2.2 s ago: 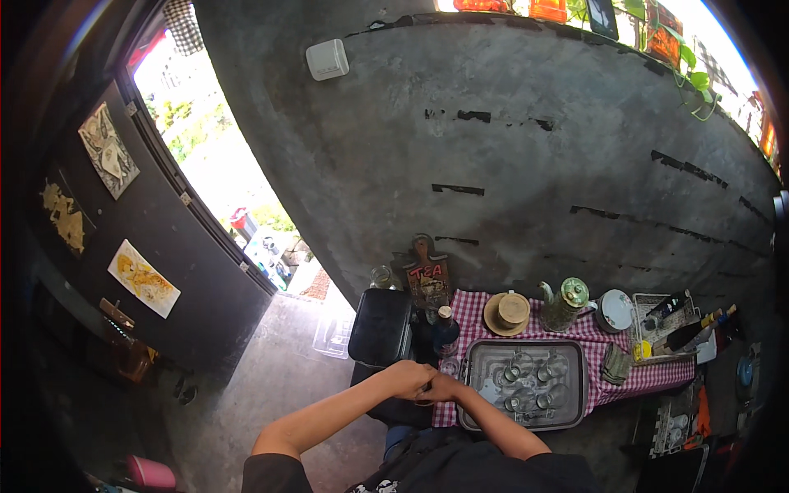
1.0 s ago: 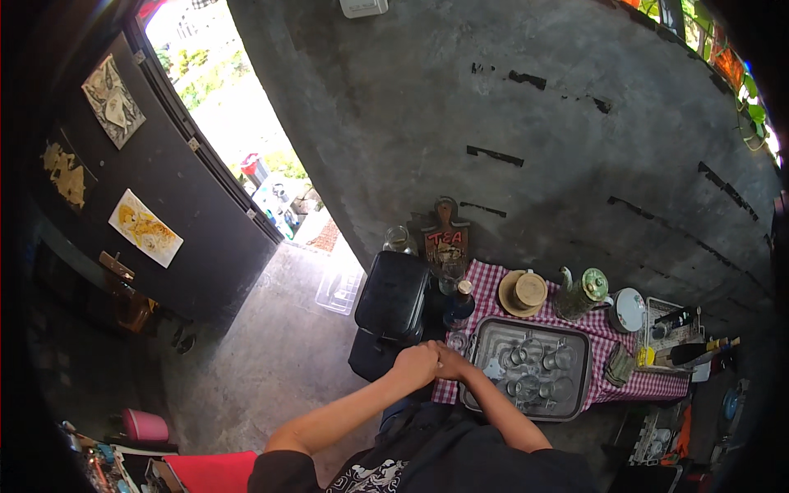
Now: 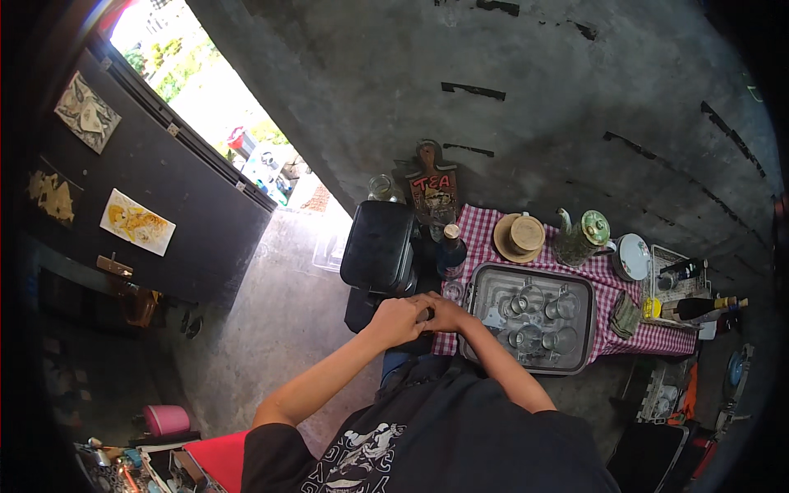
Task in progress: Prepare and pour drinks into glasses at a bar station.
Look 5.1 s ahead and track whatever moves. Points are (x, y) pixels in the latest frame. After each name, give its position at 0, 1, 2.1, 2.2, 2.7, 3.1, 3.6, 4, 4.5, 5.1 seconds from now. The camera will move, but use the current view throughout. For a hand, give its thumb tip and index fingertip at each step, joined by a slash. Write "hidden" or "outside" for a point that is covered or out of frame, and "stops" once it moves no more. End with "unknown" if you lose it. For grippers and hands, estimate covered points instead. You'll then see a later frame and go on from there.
left hand: (425, 325)/(427, 306) (431, 323)/(422, 307) (424, 325)/(424, 306) (429, 326)/(422, 309) (424, 327)/(430, 307) (419, 327)/(431, 308) (425, 331)/(430, 312) (427, 328)/(433, 310) (433, 323)/(437, 306) (434, 322)/(442, 302)
right hand: (418, 331)/(410, 299) (420, 331)/(412, 299) (416, 331)/(410, 299) (417, 331)/(410, 300) (420, 332)/(412, 301) (421, 332)/(412, 303) (424, 337)/(417, 306) (422, 332)/(422, 302) (425, 321)/(430, 300) (427, 314)/(434, 296)

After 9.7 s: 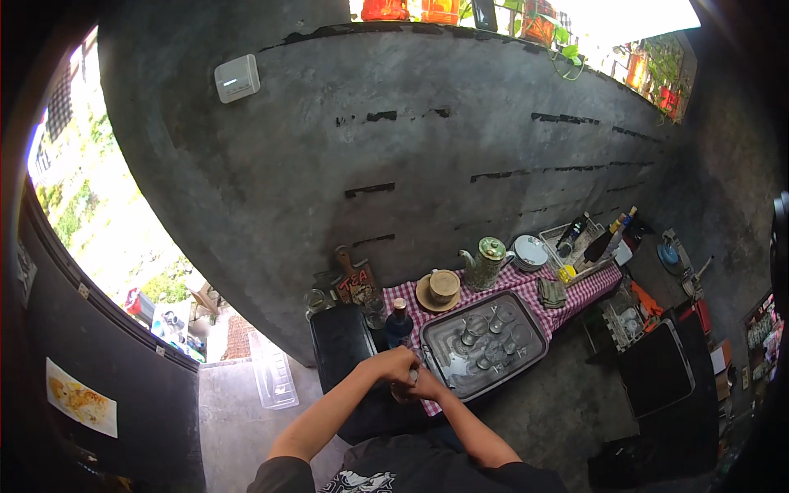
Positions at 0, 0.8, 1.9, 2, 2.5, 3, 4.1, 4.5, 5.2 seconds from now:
cork bottle stopper: hidden hidden hidden hidden hidden hidden (372, 367) (355, 338) (351, 329)
left hand: (410, 384)/(413, 371) (418, 383)/(417, 366) (420, 369)/(411, 364) (420, 368)/(411, 364) (417, 365)/(407, 363) (418, 365)/(406, 367) (366, 368)/(381, 362) (356, 344)/(359, 334) (358, 334)/(352, 323)

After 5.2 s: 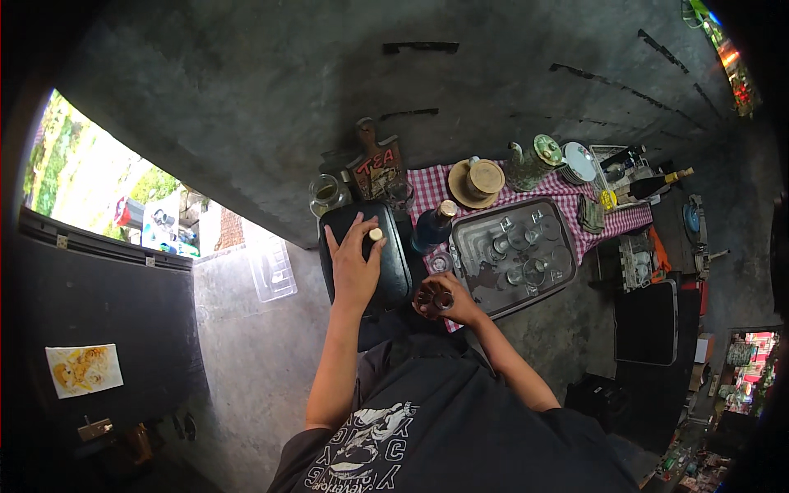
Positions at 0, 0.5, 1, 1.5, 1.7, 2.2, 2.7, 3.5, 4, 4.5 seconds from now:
amber liquor bottle: (433, 299) (432, 298) (432, 297) (430, 294) (430, 291) (429, 300) (435, 303) (422, 307) (420, 304) (449, 306)
cork bottle stopper: (375, 235) (356, 221) stops
left hand: (381, 239)/(374, 224) (363, 225)/(356, 208) (365, 223)/(356, 204) (364, 246)/(345, 223) (377, 273)/(363, 253) (409, 329)/(411, 320) (438, 317)/(420, 283) (432, 327)/(415, 283) (431, 323)/(414, 285) (459, 331)/(437, 288)
right hand: (423, 312)/(425, 281) (422, 310)/(425, 280) (422, 309)/(425, 280) (420, 305)/(424, 276) (419, 304)/(427, 272) (426, 320)/(435, 274) (427, 322)/(437, 279) (418, 323)/(431, 284) (421, 321)/(433, 282) (456, 326)/(463, 279)

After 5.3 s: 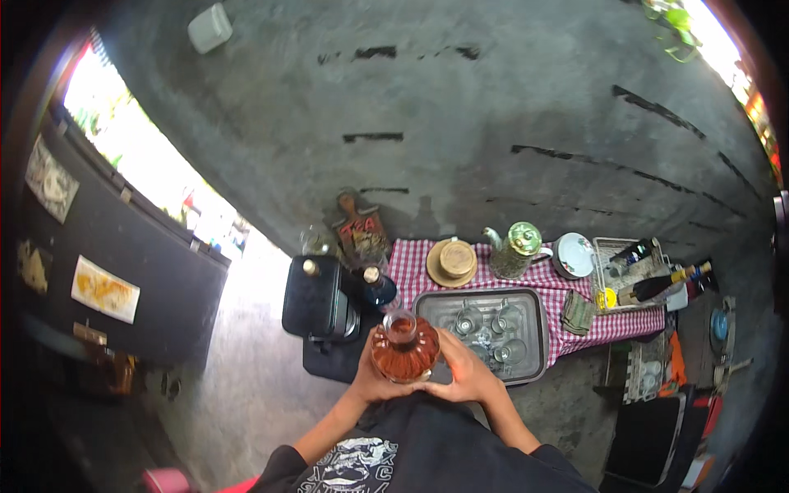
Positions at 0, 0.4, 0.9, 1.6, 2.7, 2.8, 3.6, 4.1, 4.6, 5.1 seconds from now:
amber liquor bottle: (404, 348) (380, 351) (347, 339) (309, 320) (310, 319) (311, 322) (393, 355) (433, 371) stops
clear shot glass: hidden hidden hidden (409, 328) (392, 338) (387, 336) (443, 347) (485, 353) (491, 353) (495, 353)
left hand: (423, 387)/(395, 331) (404, 389)/(368, 334) (362, 378)/(339, 325) (313, 357)/(306, 306) (310, 356)/(310, 303) (311, 360)/(311, 307) (387, 396)/(392, 338) (432, 406)/(426, 354) stops
right hand: (422, 386)/(426, 327) (427, 361)/(408, 331) (408, 346)/(423, 317) (408, 343)/(422, 317) (390, 352)/(408, 333) (384, 349)/(403, 328) (431, 368)/(451, 325) (472, 374)/(486, 335) (480, 372)/(487, 335) (488, 369)/(490, 334)

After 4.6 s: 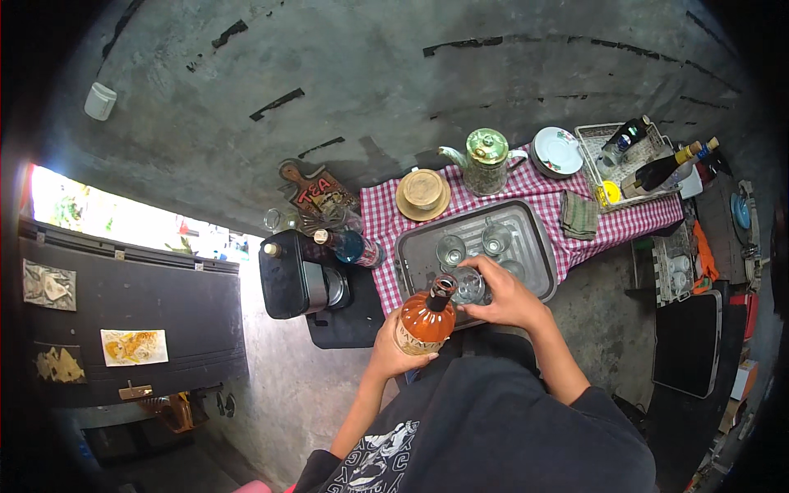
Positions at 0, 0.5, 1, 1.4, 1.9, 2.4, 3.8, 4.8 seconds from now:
left hand: (435, 356)/(413, 307) (434, 353)/(412, 305) (428, 351)/(408, 305) (427, 350)/(409, 303) (427, 349)/(410, 305) (426, 348)/(412, 294) (416, 351)/(401, 304) (410, 345)/(398, 303)
right hand: (465, 309)/(462, 265) (476, 304)/(467, 264) (479, 301)/(472, 264) (479, 300)/(471, 264) (480, 300)/(471, 265) (471, 296)/(467, 256) (476, 307)/(465, 271) (474, 306)/(465, 273)

